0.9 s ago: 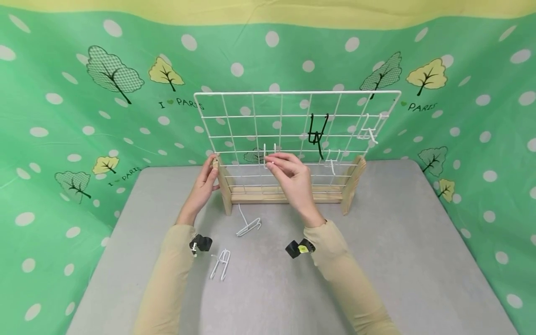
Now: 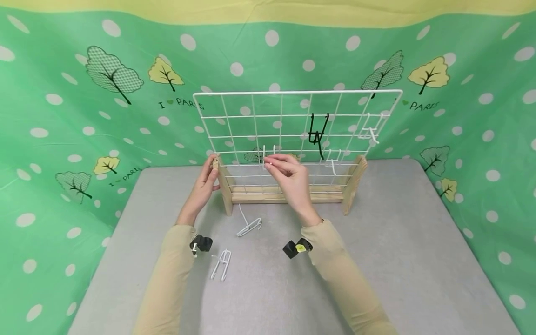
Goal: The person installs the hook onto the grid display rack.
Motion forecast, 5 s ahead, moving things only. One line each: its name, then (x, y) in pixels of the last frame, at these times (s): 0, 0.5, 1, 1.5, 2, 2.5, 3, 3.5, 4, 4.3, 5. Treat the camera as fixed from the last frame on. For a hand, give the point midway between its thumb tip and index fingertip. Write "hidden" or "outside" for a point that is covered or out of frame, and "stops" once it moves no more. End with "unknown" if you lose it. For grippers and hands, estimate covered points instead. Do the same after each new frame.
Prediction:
right hand: (262, 163) (261, 169) (265, 171) (273, 173) (261, 205) (243, 235) (227, 258) (219, 259) (214, 262) (213, 264) (217, 266)

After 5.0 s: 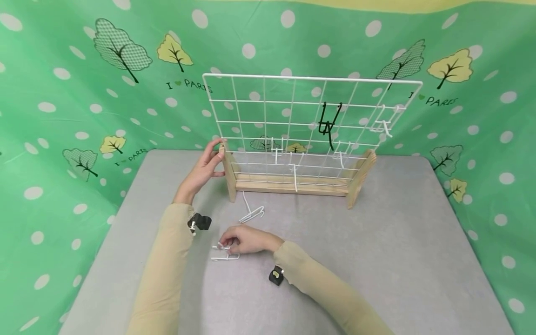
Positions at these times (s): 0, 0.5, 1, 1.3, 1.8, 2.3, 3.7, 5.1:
white wire hook with straight peg: (224, 253) (224, 252) (224, 239) (225, 235) (230, 233) (234, 229) (255, 213) (261, 190)
right hand: (219, 252) (218, 253) (223, 242) (223, 238) (226, 236) (231, 233) (251, 217) (259, 194)

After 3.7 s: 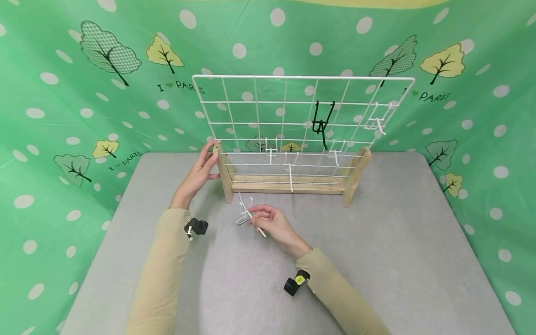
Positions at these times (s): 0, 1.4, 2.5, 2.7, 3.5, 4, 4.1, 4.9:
white wire hook with straight peg: (250, 215) (255, 192) (262, 171) (262, 168) (254, 156) (253, 149) (252, 147) (249, 137)
right hand: (247, 218) (254, 195) (261, 174) (261, 172) (251, 160) (249, 152) (248, 150) (245, 140)

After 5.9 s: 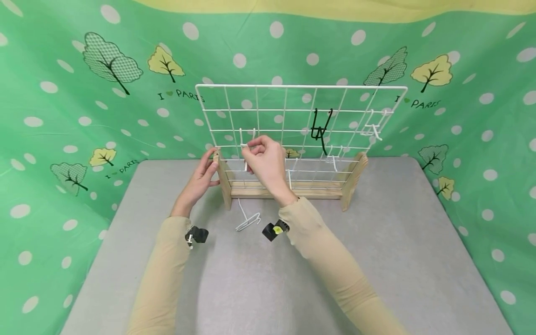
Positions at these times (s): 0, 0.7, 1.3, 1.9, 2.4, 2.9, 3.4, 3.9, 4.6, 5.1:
right hand: (242, 148) (248, 158) (246, 176) (237, 198) (240, 205) (241, 210) (245, 213) (241, 221) (241, 225) (246, 221)

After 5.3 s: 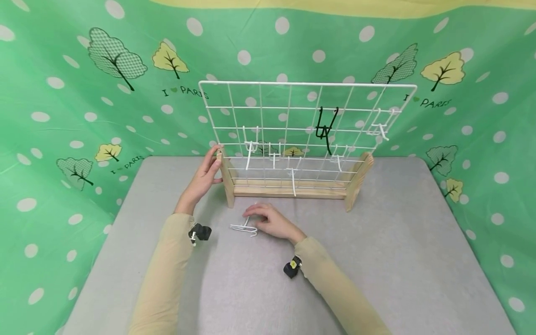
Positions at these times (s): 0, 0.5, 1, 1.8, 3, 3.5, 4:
white wire hook with curved tip: (245, 227) (244, 232) (247, 242) (248, 242) (256, 214) (256, 208) (256, 206)
right hand: (245, 222) (242, 227) (239, 241) (244, 239) (257, 213) (259, 208) (257, 205)

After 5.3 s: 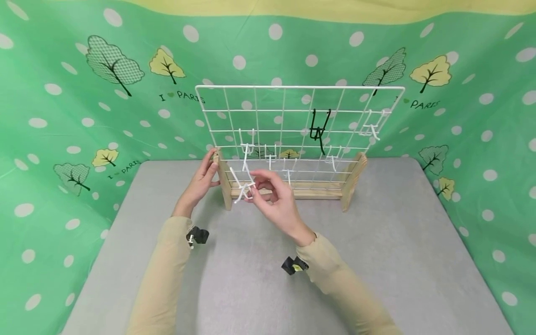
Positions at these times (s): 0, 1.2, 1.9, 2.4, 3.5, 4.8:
white wire hook with curved tip: (243, 187) (232, 189) (220, 175) (218, 168) (213, 138) (214, 130)
right hand: (247, 184) (235, 189) (226, 174) (224, 165) (218, 137) (219, 130)

